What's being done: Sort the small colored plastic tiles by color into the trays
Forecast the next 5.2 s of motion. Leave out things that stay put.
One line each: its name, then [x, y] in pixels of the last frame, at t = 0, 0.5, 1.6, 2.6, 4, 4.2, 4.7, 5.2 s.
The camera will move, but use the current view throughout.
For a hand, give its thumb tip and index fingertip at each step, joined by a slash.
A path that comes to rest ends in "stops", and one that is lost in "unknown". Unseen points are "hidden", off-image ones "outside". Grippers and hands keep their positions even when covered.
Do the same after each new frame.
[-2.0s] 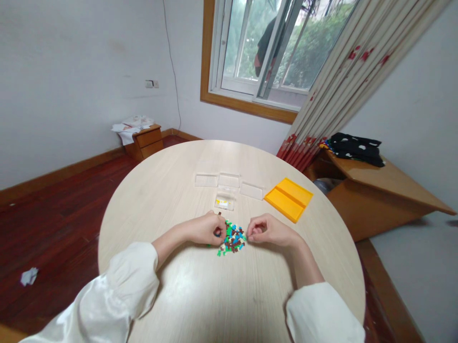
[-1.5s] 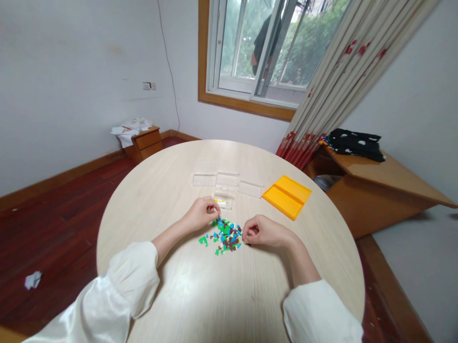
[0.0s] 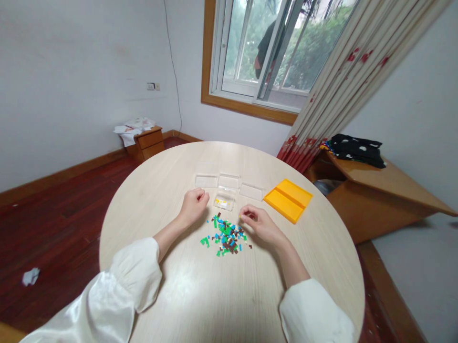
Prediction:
left hand: [207, 195]/[199, 204] [208, 209]/[201, 209] [215, 230]/[228, 233] [225, 246]/[228, 250] [208, 212]/[211, 215] [209, 214]/[213, 217] [210, 207]/[213, 209] [211, 202]/[213, 205]
right hand: [240, 217]/[241, 219] [233, 203]/[229, 198] [240, 245]/[228, 247] [235, 243]/[229, 246] [239, 243]/[237, 252] [238, 244]/[238, 251] [235, 230]/[234, 234] [233, 202]/[231, 202]

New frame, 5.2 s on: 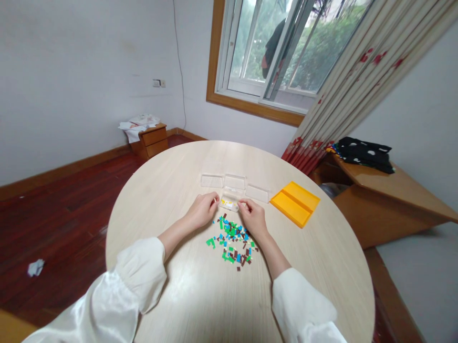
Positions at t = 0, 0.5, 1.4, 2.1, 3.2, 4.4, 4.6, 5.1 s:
left hand: [217, 203]/[219, 205] [224, 201]/[229, 198] [231, 238]/[231, 235] [224, 228]/[225, 229] [222, 237]/[224, 233] [221, 235]/[219, 232] [227, 236]/[220, 233] [228, 234]/[218, 232]
right hand: [240, 203]/[237, 203] [241, 206]/[236, 205] [245, 235]/[243, 234] [241, 240]/[240, 241] [242, 234]/[239, 226] [247, 242]/[245, 242] [241, 247]/[242, 244] [238, 244]/[238, 246]

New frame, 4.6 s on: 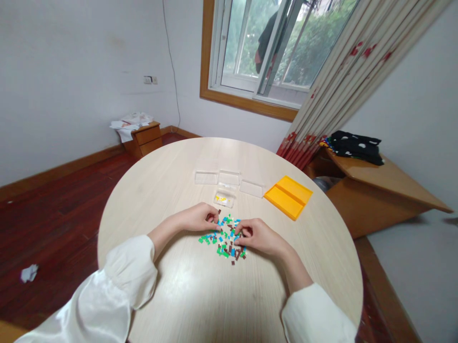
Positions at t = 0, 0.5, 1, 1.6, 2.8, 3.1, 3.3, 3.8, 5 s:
small clear hinged box: [224, 198] [224, 198] [224, 198] [225, 199] [232, 204] [231, 206] [215, 193] [173, 178] [171, 179]
clear rectangular tray: [206, 177] [206, 177] [206, 177] [206, 177] [206, 177] [206, 177] [206, 177] [206, 177] [209, 192]
left hand: [221, 231]/[215, 229] [223, 230]/[212, 229] [223, 232]/[218, 230] [213, 203]/[217, 200] [227, 211]/[226, 197] [226, 209]/[227, 202] [212, 195]/[213, 190] [169, 182]/[170, 177] [208, 208]/[206, 210]
right hand: [236, 242]/[236, 239] [232, 238]/[232, 241] [234, 225]/[233, 230] [238, 215]/[239, 197] [236, 211]/[239, 202] [236, 211]/[237, 200] [240, 208]/[244, 193] [244, 207]/[248, 193] [241, 212]/[237, 203]

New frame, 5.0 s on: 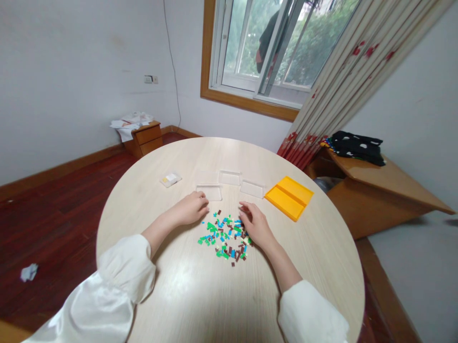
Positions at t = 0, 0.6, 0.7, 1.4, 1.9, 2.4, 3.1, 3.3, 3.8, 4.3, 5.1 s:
clear rectangular tray: [209, 192] [224, 201] stops
left hand: [208, 208]/[206, 210] [217, 212]/[222, 214] [216, 209]/[221, 210] [216, 224]/[217, 231] [215, 208]/[215, 212] [225, 214]/[229, 215] [221, 216]/[225, 221] [227, 219]/[230, 221] [223, 216]/[228, 219] [224, 215]/[226, 217] [213, 198]/[206, 208]
right hand: [241, 213]/[238, 204] [239, 217]/[232, 218] [240, 217]/[233, 218] [239, 223]/[234, 227] [234, 221]/[231, 219] [240, 207]/[238, 207] [238, 197]/[234, 194] [240, 197]/[235, 193] [240, 197]/[235, 193] [240, 196]/[236, 193] [243, 222]/[241, 221]

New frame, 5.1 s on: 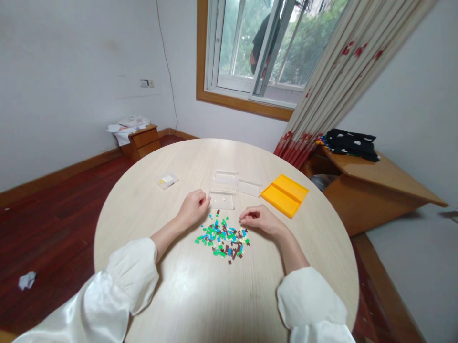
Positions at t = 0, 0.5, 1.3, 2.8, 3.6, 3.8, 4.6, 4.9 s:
left hand: [209, 198]/[202, 208] [227, 228]/[228, 228] [228, 234]/[228, 237] [216, 202]/[216, 207] [218, 217]/[217, 220] [215, 206]/[216, 208] [217, 206]/[215, 210] [225, 220]/[219, 224]
right hand: [239, 221]/[238, 220] [236, 228]/[239, 230] [238, 220]/[240, 222] [240, 197]/[237, 194] [239, 197]/[236, 194] [239, 197]/[236, 195] [243, 240]/[243, 238] [240, 231]/[241, 234]

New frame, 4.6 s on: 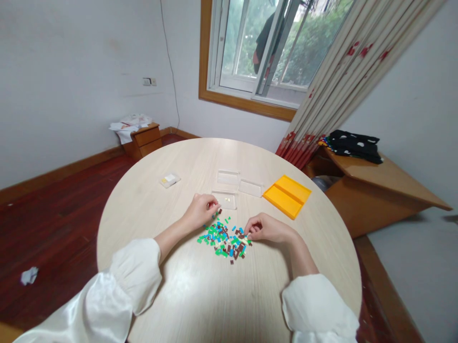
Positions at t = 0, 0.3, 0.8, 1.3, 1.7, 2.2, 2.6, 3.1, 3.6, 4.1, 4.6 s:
left hand: [219, 206]/[217, 210] [227, 220]/[221, 224] [225, 218]/[220, 223] [223, 221]/[223, 225] [212, 227]/[213, 231] [210, 231]/[213, 237] [213, 234]/[213, 241] [212, 234]/[213, 240] [210, 201]/[212, 202] [215, 198]/[213, 193] [215, 221]/[212, 225]
right hand: [245, 240]/[245, 239] [242, 232]/[243, 234] [243, 234]/[244, 234] [239, 201]/[240, 201] [234, 200]/[234, 199] [234, 199]/[232, 194] [234, 199]/[233, 195] [234, 199]/[233, 194] [233, 207]/[232, 206] [228, 246]/[228, 244] [233, 219]/[233, 220]

